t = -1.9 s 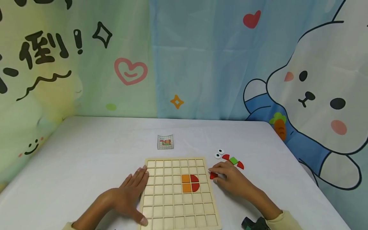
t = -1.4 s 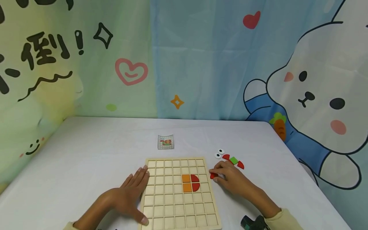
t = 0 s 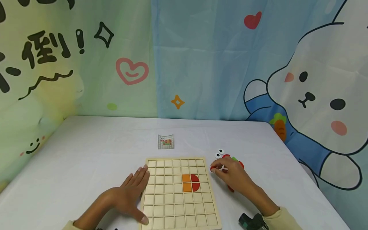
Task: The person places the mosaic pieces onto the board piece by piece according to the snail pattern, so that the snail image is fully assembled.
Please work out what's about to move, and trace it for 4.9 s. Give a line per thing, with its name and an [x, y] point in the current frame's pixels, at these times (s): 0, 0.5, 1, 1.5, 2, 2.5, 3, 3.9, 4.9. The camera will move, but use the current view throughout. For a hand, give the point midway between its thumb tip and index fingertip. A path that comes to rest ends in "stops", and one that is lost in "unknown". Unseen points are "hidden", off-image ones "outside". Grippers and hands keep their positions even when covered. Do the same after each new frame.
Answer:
red quarter-circle mosaic piece: [213, 169] [208, 169] [200, 169] [191, 171] [184, 174] [178, 179] stops
right hand: [215, 168] [211, 165] [204, 166] [195, 166] [188, 169] [183, 174] [182, 175] [184, 173] [213, 168]

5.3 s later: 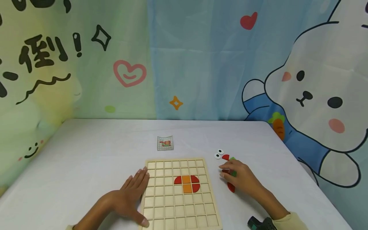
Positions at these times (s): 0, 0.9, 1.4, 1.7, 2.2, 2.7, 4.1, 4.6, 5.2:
red quarter-circle mosaic piece: [226, 172] [226, 172] [223, 171] [221, 169] [212, 172] [200, 174] [178, 188] stops
right hand: [223, 170] [229, 171] [226, 170] [224, 169] [215, 171] [203, 174] [181, 187] stops

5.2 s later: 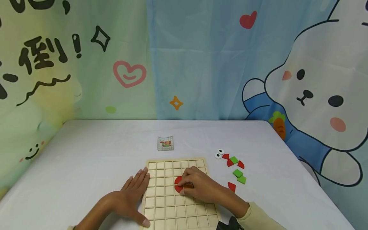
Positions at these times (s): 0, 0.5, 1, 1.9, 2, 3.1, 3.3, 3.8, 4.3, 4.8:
green square mosaic piece: [237, 173] [237, 173] [237, 173] [237, 173] [237, 173] [238, 174] [237, 173] [235, 173] [228, 174] [219, 177]
right hand: [183, 187] [185, 183] [193, 183] [226, 174] [228, 173] [237, 173] [237, 173] [236, 171] [229, 172] [221, 174]

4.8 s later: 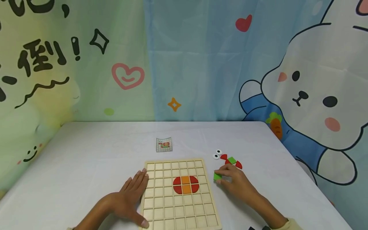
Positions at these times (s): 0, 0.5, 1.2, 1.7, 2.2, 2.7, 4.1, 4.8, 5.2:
green square mosaic piece: [217, 177] [205, 181] [190, 195] [188, 199] stops
right hand: [219, 174] [207, 179] [192, 194] [190, 197] [191, 196] [198, 189] [230, 185] stops

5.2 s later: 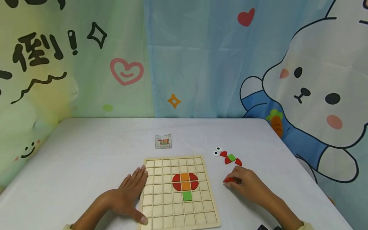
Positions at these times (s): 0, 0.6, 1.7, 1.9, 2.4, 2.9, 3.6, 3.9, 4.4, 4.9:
red quarter-circle mosaic piece: [229, 180] [226, 171] [220, 174] [217, 176] [208, 184] [200, 191] [196, 195] stops
right hand: [229, 181] [229, 172] [221, 170] [219, 172] [210, 180] [202, 186] [198, 192] [197, 192] [198, 193] [207, 184]

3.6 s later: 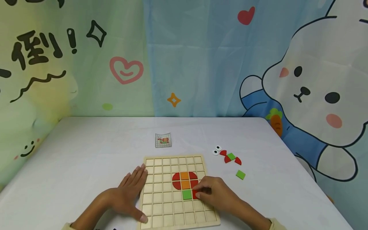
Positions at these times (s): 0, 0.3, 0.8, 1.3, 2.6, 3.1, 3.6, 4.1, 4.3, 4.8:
green square mosaic piece: [241, 174] [241, 174] [241, 174] [241, 174] [241, 174] [241, 174] [240, 174] [240, 171] [236, 174] [231, 173]
right hand: [198, 190] [197, 190] [197, 191] [207, 182] [239, 170] [241, 173] [240, 174] [240, 171] [237, 172] [232, 171]

